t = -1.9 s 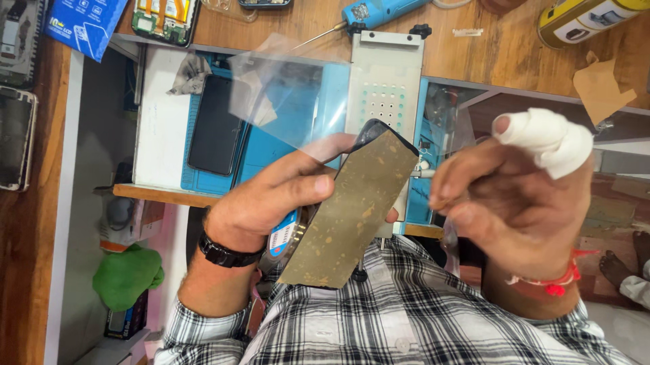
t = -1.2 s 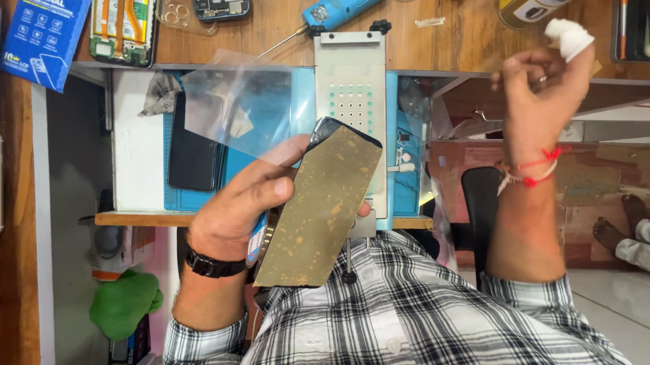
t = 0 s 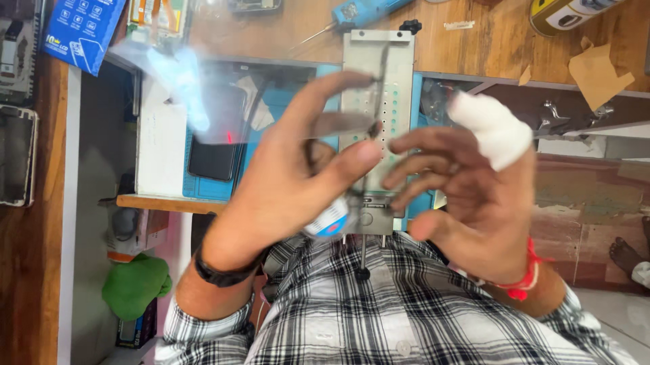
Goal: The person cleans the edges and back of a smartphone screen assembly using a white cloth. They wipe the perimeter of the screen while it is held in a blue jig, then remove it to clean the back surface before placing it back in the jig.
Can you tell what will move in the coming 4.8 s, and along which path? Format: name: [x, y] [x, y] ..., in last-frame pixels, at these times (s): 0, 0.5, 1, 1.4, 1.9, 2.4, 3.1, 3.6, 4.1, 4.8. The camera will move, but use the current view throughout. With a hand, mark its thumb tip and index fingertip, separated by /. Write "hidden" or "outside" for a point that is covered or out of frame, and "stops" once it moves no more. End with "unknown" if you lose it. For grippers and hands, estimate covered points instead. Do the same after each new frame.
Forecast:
smartphone screen assembly: [374, 127] [393, 84] [440, 91] [397, 117] [397, 124] [402, 119] [453, 99] [407, 118] [397, 121] [392, 122]
wire spool with blue label: [329, 216] [343, 183] [198, 179] [253, 187] hidden hidden hidden hidden hidden hidden
clear plastic sheet: [188, 86] [501, 38] [542, 32] [492, 45] [490, 56] [493, 52] [545, 52] [496, 54] [486, 56] [478, 64]
left hand: [375, 158]/[355, 78] [378, 106]/[358, 71] [161, 97]/[191, 121] [252, 130]/[252, 123] [347, 153]/[349, 107] [356, 154]/[358, 105] [355, 158]/[358, 111] [347, 149]/[349, 100] [357, 153]/[361, 107] [358, 154]/[362, 106]
right hand: [411, 202]/[474, 109] [416, 140]/[492, 52] [464, 127]/[532, 62] [428, 150]/[494, 77] [433, 153]/[499, 81] [435, 147]/[511, 77] [482, 133]/[567, 65] [443, 150]/[520, 81] [432, 151]/[506, 78] [431, 153]/[505, 94]

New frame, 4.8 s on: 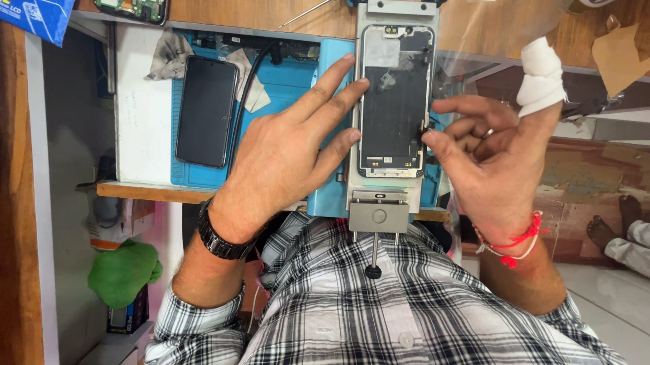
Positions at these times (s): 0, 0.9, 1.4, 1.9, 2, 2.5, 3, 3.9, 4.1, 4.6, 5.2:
left hand: [357, 136]/[363, 82] [357, 138]/[361, 81] [359, 135]/[362, 79] [361, 134]/[363, 83] [360, 133]/[361, 84] [359, 132]/[363, 76] [360, 131]/[361, 87] [352, 132]/[351, 81] [323, 113]/[310, 103] [378, 268]/[365, 249] [363, 253]/[340, 248]
right hand: [435, 136]/[521, 70] [427, 147]/[502, 91] [438, 210]/[458, 181] [403, 218]/[405, 208] [402, 216]/[406, 212] [398, 217]/[402, 208] [394, 220]/[396, 206] [393, 226]/[412, 195] [479, 212]/[492, 189] [381, 320]/[378, 221] [596, 276]/[519, 241]

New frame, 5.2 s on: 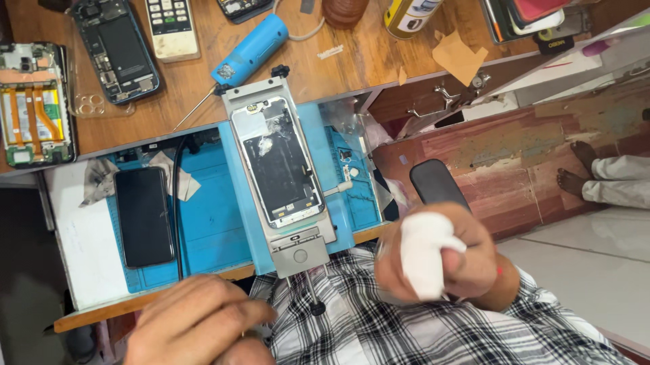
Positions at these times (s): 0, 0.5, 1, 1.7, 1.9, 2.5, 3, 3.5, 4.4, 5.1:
wire spool with blue label: hidden hidden hidden [289, 301] [294, 293] [426, 184] [567, 161] [238, 299] [261, 274] [235, 264]
left hand: [270, 315]/[258, 315] [326, 319]/[285, 292] [323, 347]/[303, 316] [282, 293]/[274, 270] [263, 293]/[250, 277] [308, 285]/[286, 278] [168, 282]/[164, 275] [258, 315]/[237, 269] [288, 281]/[270, 258] [323, 284]/[281, 255]
right hand: [442, 262]/[391, 251] [313, 353]/[293, 273] [337, 339]/[338, 321] [318, 357]/[312, 281] [325, 314]/[322, 278] [452, 164]/[398, 209] [564, 167]/[538, 172] [361, 282]/[347, 269] [414, 248]/[404, 259] [401, 163]/[396, 165]

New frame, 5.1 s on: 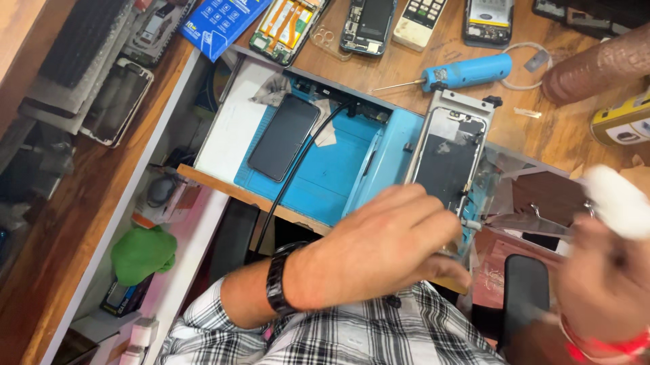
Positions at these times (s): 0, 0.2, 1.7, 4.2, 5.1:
left hand: [464, 288]/[443, 240] [446, 264]/[420, 218] [454, 231]/[442, 225] unknown
right hand: [559, 242]/[548, 240] [503, 303]/[494, 304] outside/[645, 347] [503, 226]/[509, 238] [503, 228]/[514, 248]

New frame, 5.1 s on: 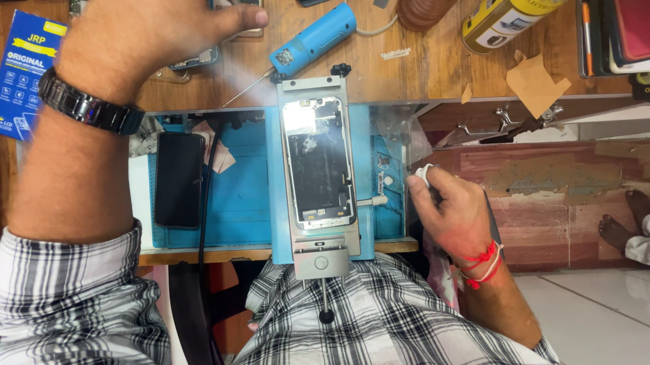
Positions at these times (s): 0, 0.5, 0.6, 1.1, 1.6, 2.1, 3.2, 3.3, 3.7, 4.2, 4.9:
wire spool with blue label: hidden hidden hidden [210, 36] [199, 47] [196, 55] [201, 66] [203, 66] [200, 69] [191, 74] [207, 88]
left hand: [261, 15]/[233, 6] [241, 29]/[213, 9] [234, 34]/[212, 10] [242, 47]/[215, 33] [235, 47]/[214, 42] [228, 46]/[215, 43] [230, 51]/[219, 56] [232, 54]/[217, 58] [231, 57]/[217, 65] [224, 58]/[214, 67] [233, 71]/[218, 81]
right hand: [411, 179]/[430, 193] [411, 180]/[431, 193] [412, 180]/[429, 192] [397, 203]/[413, 209] [392, 208]/[402, 207] [382, 216]/[389, 211] [380, 222]/[390, 216] [386, 220]/[395, 216] [388, 220]/[396, 214] [378, 223]/[393, 217] [378, 233]/[391, 225]

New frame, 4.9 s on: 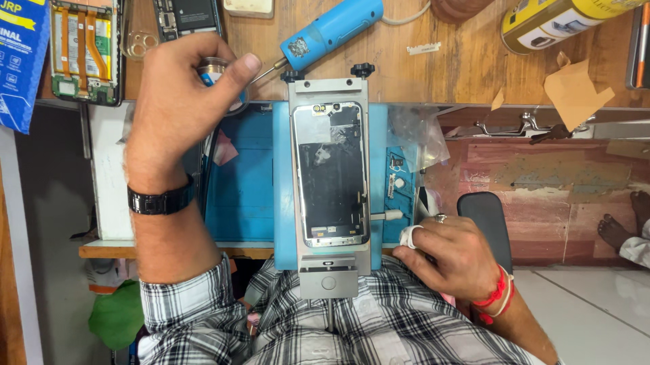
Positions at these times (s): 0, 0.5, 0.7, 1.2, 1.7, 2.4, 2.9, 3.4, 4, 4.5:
wire spool with blue label: [219, 81] [198, 84] [202, 87] [223, 89] [229, 86] [193, 82] [178, 87] [160, 96] [168, 106] [179, 104]
left hand: [251, 64]/[232, 73] [236, 63]/[216, 77] [237, 65]/[221, 82] [263, 75]/[234, 83] [265, 83]/[239, 82] [240, 70]/[206, 69] [219, 71]/[193, 74] [195, 73]/[171, 85] [201, 81]/[177, 96] [212, 84]/[195, 96]
right hand: [396, 251]/[411, 245] [402, 237]/[416, 232] [405, 237]/[416, 231] [397, 254]/[417, 248] [383, 272]/[408, 264] [386, 245]/[410, 232] [387, 230]/[413, 213] [382, 220]/[410, 200] [385, 219]/[414, 204] [386, 231]/[413, 215]

